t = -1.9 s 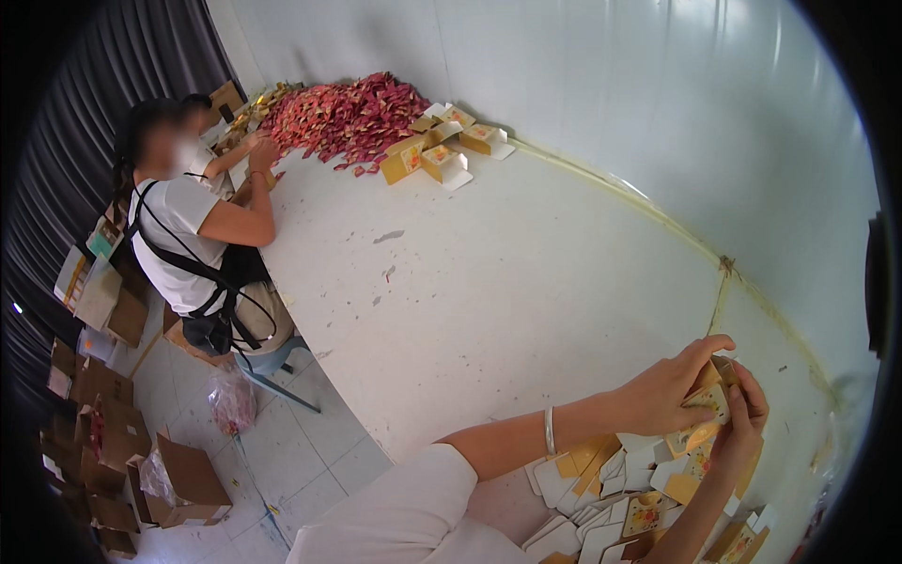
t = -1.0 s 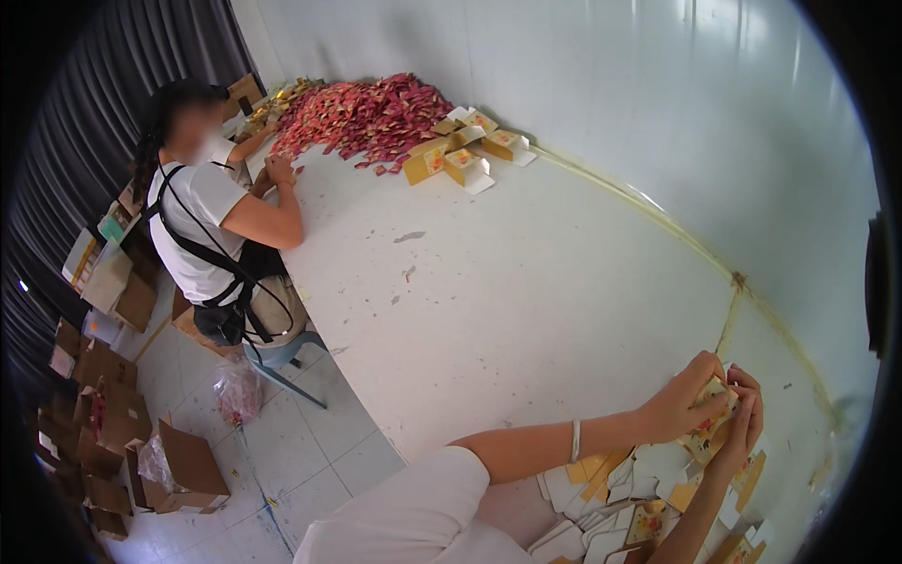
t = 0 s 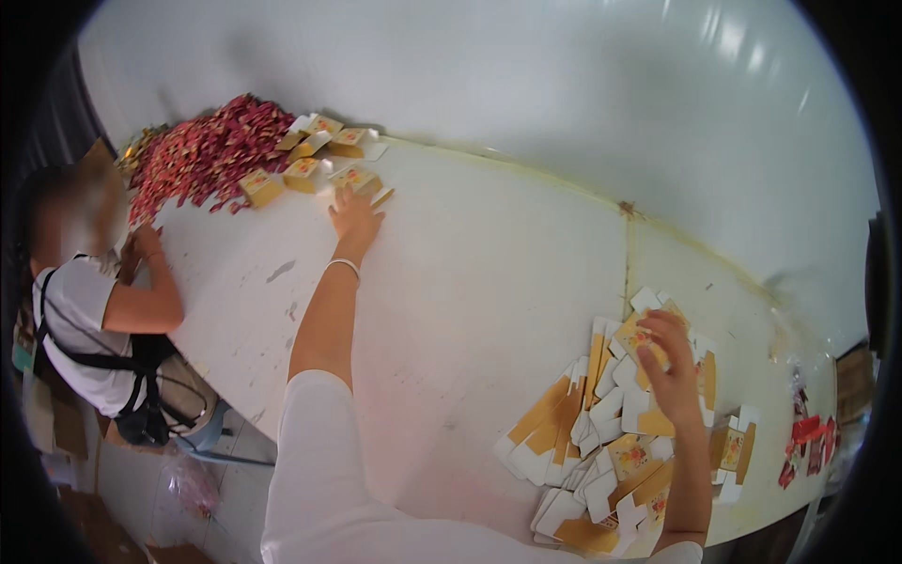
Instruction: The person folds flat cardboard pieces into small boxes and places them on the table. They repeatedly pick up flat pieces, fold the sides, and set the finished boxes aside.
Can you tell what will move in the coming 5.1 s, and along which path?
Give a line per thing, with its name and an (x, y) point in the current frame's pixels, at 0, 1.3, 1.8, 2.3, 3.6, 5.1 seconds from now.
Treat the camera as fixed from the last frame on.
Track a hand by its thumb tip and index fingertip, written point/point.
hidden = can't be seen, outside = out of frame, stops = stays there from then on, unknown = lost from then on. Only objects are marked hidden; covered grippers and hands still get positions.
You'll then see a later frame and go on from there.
gold floral cardboard box: (358, 185) (537, 178) (537, 178) (537, 178) hidden hidden
gold floral cardboard box: (641, 333) (602, 374) (608, 368) (589, 382) (349, 160) (349, 160)
gold floral cardboard box: hidden hidden hidden hidden (638, 346) (670, 363)
left hand: (378, 217)/(364, 197) (636, 385)/(634, 320) (646, 386)/(641, 305) (646, 379)/(653, 309) (580, 303)/(575, 281) (612, 401)/(639, 357)
right hand: (640, 352)/(644, 327) (681, 326)/(677, 287) (691, 342)/(690, 320) (678, 351)/(682, 342) (625, 361)/(638, 339) (634, 355)/(652, 325)

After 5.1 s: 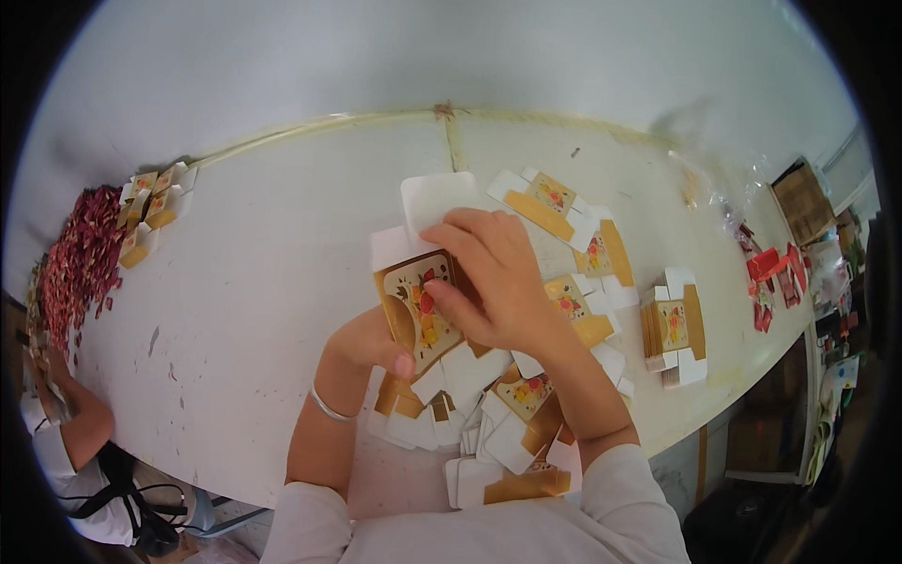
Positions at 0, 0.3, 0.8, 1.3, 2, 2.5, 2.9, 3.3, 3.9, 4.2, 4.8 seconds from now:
gold floral cardboard box: (427, 303) (452, 335) (448, 275) (449, 290) (441, 301) (438, 311) (430, 297) (229, 193) (198, 170) stops
gold floral cardboard box: (547, 202) (547, 202) (547, 202) (547, 202) (547, 202) (547, 202) (547, 202) (547, 202) (527, 174) (425, 199) (447, 236)
left hand: (405, 364)/(459, 280) (433, 391)/(485, 311) (458, 290)/(419, 205) (445, 289)/(428, 227) (434, 276)/(420, 226) (441, 295)/(429, 227) (419, 265)/(411, 230) (227, 190)/(197, 187) (428, 226)/(390, 184) (424, 249)/(419, 211) (442, 253)/(409, 189)
right hand: (441, 284)/(438, 242) (452, 281)/(473, 267) (516, 198)/(464, 189) (485, 237)/(472, 208) (492, 254)/(460, 246) (465, 259)/(445, 234) (456, 262)/(439, 236) (479, 218)/(492, 180) (551, 175)/(545, 171) (473, 218)/(501, 157) (481, 215)/(503, 169)

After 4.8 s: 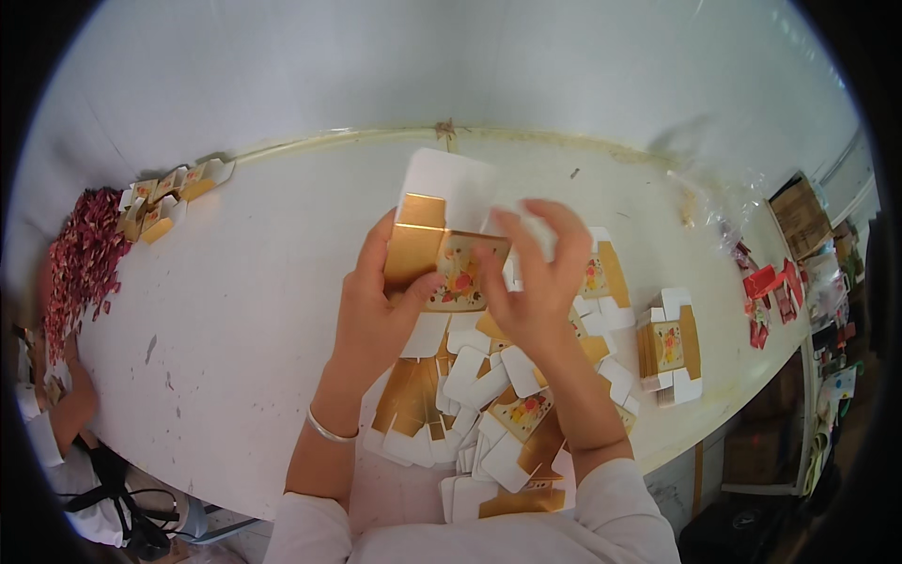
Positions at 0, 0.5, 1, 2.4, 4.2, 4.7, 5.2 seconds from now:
gold floral cardboard box: (448, 261) (474, 256) (461, 311) (447, 300) (171, 226) stops
gold floral cardboard box: (600, 275) (600, 275) (600, 275) (600, 275) (583, 245) (460, 262) (468, 319)
left hand: (442, 278)/(411, 213) (478, 304)/(428, 213) (456, 299)/(440, 237) (456, 293)/(429, 231) (454, 252)/(441, 219) (465, 275)/(460, 258) (462, 332)/(473, 242)
right hand: (482, 241)/(505, 196) (440, 286)/(454, 274) (482, 252)/(466, 214) (468, 254)/(444, 237) (581, 226)/(603, 225) (471, 243)/(483, 220) (461, 279)/(495, 286)

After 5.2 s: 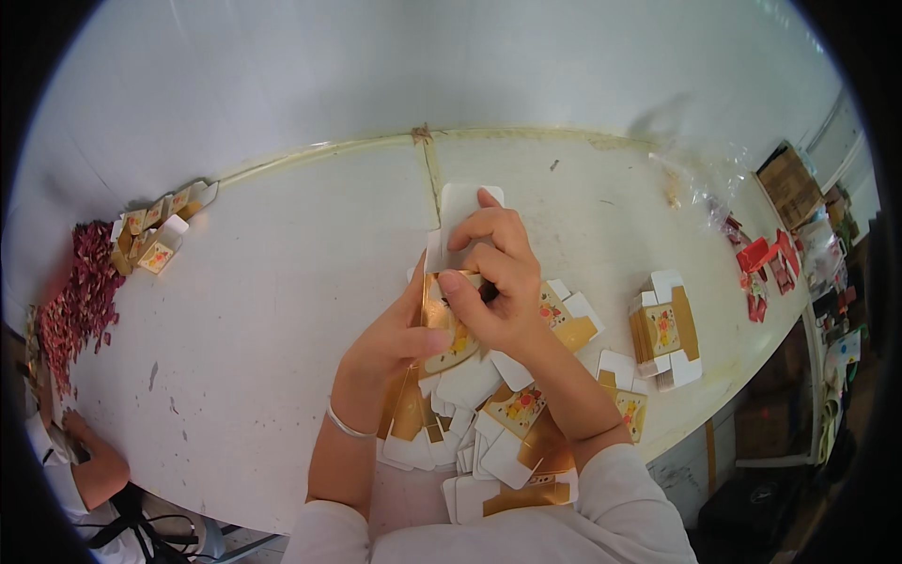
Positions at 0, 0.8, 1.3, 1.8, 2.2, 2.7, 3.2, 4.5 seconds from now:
gold floral cardboard box: (448, 321) (452, 296) (437, 300) (451, 300) (426, 303) (170, 227) (159, 222) (159, 222)
gold floral cardboard box: hidden hidden hidden hidden hidden (479, 320) (482, 317) (385, 258)
left hand: (445, 334)/(453, 245) (430, 275)/(416, 241) (429, 280)/(399, 251) (453, 290)/(397, 208) (424, 275)/(397, 231) (197, 248)/(159, 253) (448, 299)/(422, 257) (352, 245)/(350, 239)
right hand: (439, 283)/(474, 286) (500, 235)/(454, 225) (476, 260)/(453, 230) (466, 248)/(448, 226) (458, 255)/(418, 250) (453, 291)/(459, 247) (449, 258)/(453, 259) (445, 248)/(447, 215)

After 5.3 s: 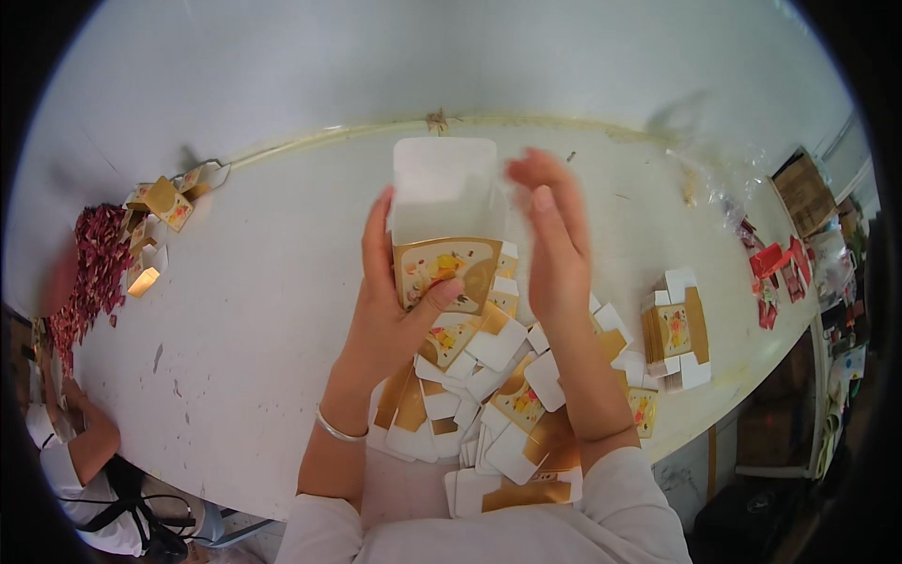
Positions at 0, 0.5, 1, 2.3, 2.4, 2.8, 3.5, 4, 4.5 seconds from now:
gold floral cardboard box: (445, 271) (445, 289) (444, 290) (131, 248) (103, 275) stops
gold floral cardboard box: (451, 336) (451, 336) (451, 336) (451, 336) (422, 336) (388, 287) (408, 297) (424, 276) (425, 293)
left hand: (456, 280)/(392, 193) (447, 281)/(410, 233) (445, 284)/(398, 200) (191, 249)/(159, 267) (270, 270)/(240, 259) (422, 267)/(400, 231) (422, 310)/(442, 255) (429, 266)/(381, 208) (425, 275)/(390, 235)
right hand: (523, 198)/(509, 167) (484, 237)/(461, 206) (461, 239)/(444, 222) (445, 292)/(463, 257) (438, 317)/(460, 276) (459, 239)/(466, 205) (433, 285)/(449, 270) (454, 250)/(444, 200) (468, 251)/(444, 211)

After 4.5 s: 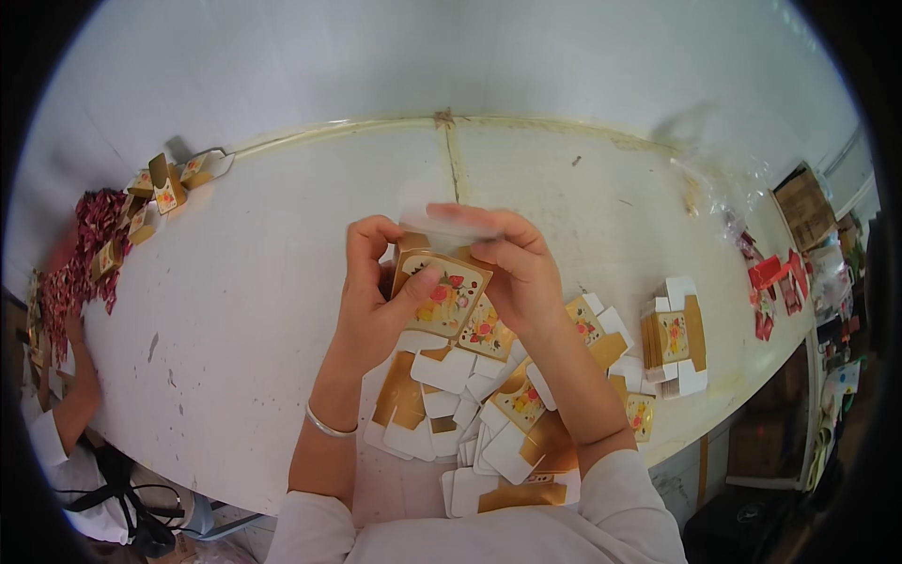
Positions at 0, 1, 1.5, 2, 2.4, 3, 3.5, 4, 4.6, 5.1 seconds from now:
gold floral cardboard box: (438, 289) (443, 299) (443, 306) (449, 289) (163, 229) stops
gold floral cardboard box: (486, 330) (486, 330) (486, 330) (486, 330) (486, 330) (462, 334) (341, 321) (413, 268) (380, 293) (403, 318)
left hand: (434, 272)/(400, 230) (445, 280)/(420, 224) (455, 290)/(423, 222) (423, 247)/(408, 240) (228, 223)/(222, 213) (480, 346)/(440, 293) (433, 281)/(444, 235) (460, 305)/(411, 208) (451, 297)/(393, 196) (432, 272)/(402, 251)
right hand: (479, 249)/(457, 207) (471, 241)/(432, 229) (465, 258)/(427, 245) (448, 261)/(434, 220) (448, 306)/(454, 263) (467, 290)/(495, 275) (445, 247)/(453, 238) (461, 242)/(481, 248) (552, 189)/(512, 169) (470, 250)/(442, 230)

